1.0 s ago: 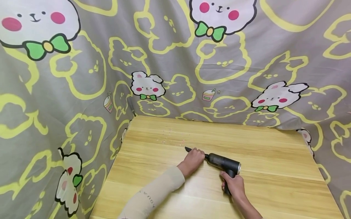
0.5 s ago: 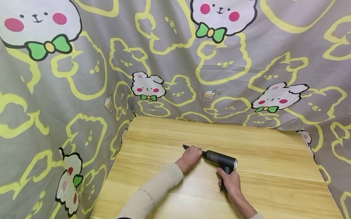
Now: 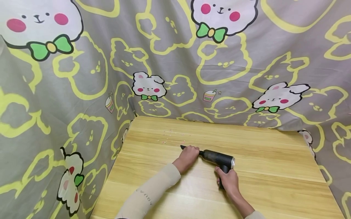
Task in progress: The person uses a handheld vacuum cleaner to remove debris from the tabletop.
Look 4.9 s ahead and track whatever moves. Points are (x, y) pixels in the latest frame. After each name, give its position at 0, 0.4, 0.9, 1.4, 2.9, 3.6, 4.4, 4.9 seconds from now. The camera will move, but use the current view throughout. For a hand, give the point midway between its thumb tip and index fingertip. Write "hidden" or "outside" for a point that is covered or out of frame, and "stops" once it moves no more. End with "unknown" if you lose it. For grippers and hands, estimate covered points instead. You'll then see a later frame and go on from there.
black handheld vacuum cleaner: (217, 159) (215, 157) (213, 157) (223, 158) (218, 149) (232, 153) (228, 147) (222, 142)
left hand: (195, 152) (193, 151) (192, 151) (201, 151) (197, 147) (209, 149) (205, 141) (201, 137)
right hand: (218, 171) (216, 169) (214, 169) (223, 170) (221, 161) (234, 166) (229, 157) (223, 153)

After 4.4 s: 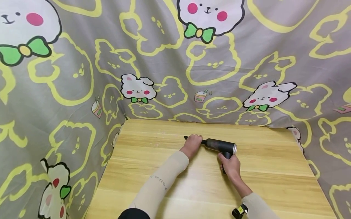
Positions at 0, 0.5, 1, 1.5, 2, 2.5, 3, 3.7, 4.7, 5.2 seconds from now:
black handheld vacuum cleaner: (220, 147) (214, 143) (210, 141) (205, 137) (200, 134) (195, 132) (191, 130) (189, 128) (195, 130) (199, 133)
left hand: (198, 142) (194, 138) (190, 138) (185, 136) (180, 134) (175, 131) (171, 130) (170, 131) (176, 135) (179, 138)
right hand: (222, 157) (216, 154) (213, 152) (208, 148) (203, 145) (198, 142) (194, 140) (194, 137) (201, 139) (205, 142)

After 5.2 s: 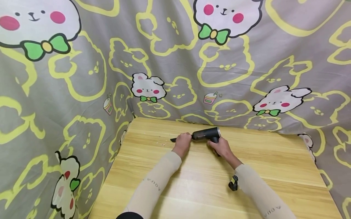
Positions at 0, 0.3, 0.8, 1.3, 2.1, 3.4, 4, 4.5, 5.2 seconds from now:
black handheld vacuum cleaner: (206, 134) (207, 139) (202, 139) (199, 139) (192, 143) (203, 138) (201, 134) (193, 133) (191, 136)
left hand: (186, 139) (186, 141) (182, 140) (178, 142) (171, 146) (184, 138) (182, 134) (175, 135) (171, 138)
right hand: (212, 144) (212, 149) (207, 148) (204, 149) (197, 153) (208, 148) (205, 145) (198, 142) (196, 146)

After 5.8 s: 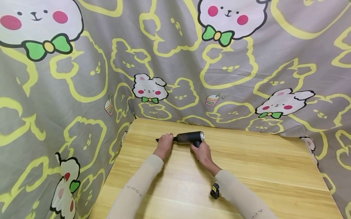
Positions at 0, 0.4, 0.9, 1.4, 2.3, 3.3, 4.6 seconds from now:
black handheld vacuum cleaner: (189, 137) (183, 135) (178, 132) (176, 131) (194, 138) (206, 144) (216, 154)
left hand: (169, 139) (164, 135) (160, 133) (158, 133) (175, 140) (187, 151) (195, 153)
right hand: (195, 147) (188, 144) (183, 141) (180, 141) (197, 147) (213, 154) (227, 161)

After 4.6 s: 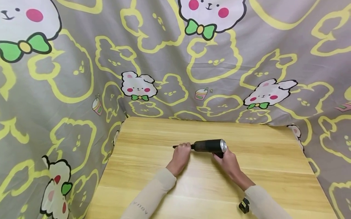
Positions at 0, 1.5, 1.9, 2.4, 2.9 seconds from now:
black handheld vacuum cleaner: (208, 147) (220, 144) stops
left hand: (187, 147) (198, 143) stops
right hand: (218, 153) (229, 159) stops

